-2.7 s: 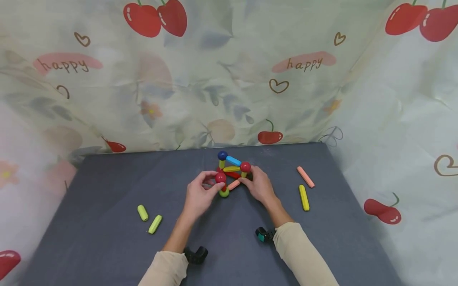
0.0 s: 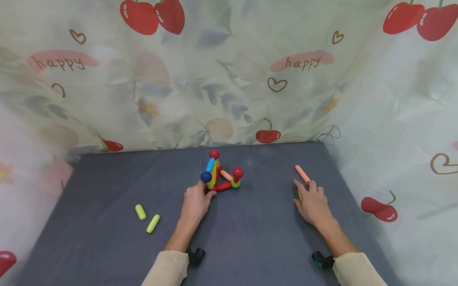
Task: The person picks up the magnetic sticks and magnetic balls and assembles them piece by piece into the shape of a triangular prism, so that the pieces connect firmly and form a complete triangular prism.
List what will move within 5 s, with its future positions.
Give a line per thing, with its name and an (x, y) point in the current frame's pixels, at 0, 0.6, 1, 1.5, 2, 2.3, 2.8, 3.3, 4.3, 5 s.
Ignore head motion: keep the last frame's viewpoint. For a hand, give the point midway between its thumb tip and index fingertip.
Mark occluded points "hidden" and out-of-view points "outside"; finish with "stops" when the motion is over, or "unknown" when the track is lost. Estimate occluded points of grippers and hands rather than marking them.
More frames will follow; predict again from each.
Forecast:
long yellow magnetic stick: (299, 194) (283, 181) (248, 156) (224, 165) (224, 175) (222, 178) (224, 179) stops
short lime magnetic stick: (140, 212) (140, 212) (140, 212) (140, 212) (140, 212) (140, 212) (140, 212) (140, 212) (150, 195) (223, 162)
left hand: (214, 187) (214, 187) (213, 187) (213, 187) (214, 187) (214, 187) (215, 187) (208, 181) (153, 191) (225, 161)
right hand: (291, 187) (281, 178) (245, 156) (222, 163) (223, 176) (222, 178) (231, 175) (234, 180) stops

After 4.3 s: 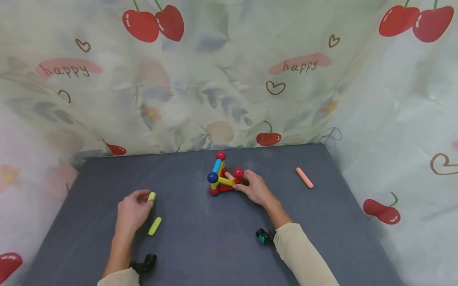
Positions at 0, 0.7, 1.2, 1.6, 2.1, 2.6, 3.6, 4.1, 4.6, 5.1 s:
red magnetic ball: (238, 173) (238, 173) (239, 173) (240, 172) (238, 175) (220, 188) (210, 177) stops
long yellow magnetic stick: (226, 182) (227, 182) (229, 182) (230, 182) (226, 183) (214, 186) (216, 176) stops
long pink magnetic stick: (305, 178) (305, 178) (305, 178) (305, 178) (305, 178) (305, 178) (305, 178) (305, 178) (293, 173) (247, 156)
short lime magnetic stick: (151, 197) (222, 164) (226, 172) (228, 174) (225, 175) (214, 177) (214, 167) stops
left hand: (154, 193) (224, 163) (230, 171) (232, 174) (211, 188) (219, 184) (213, 185) stops
right hand: (234, 183) (234, 182) (233, 181) (234, 182) (233, 184) (234, 185) (263, 169) (300, 172) (293, 174) (246, 157)

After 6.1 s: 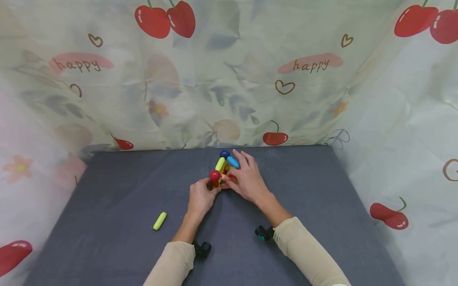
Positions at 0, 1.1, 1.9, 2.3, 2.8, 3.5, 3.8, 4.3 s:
short lime magnetic stick: (160, 221) (160, 221) (159, 224) (165, 213) (205, 167) (227, 170) stops
left hand: (218, 184) (220, 184) (175, 204) (172, 208) (210, 166) (232, 170) stops
right hand: (228, 178) (238, 176) (237, 182) stops

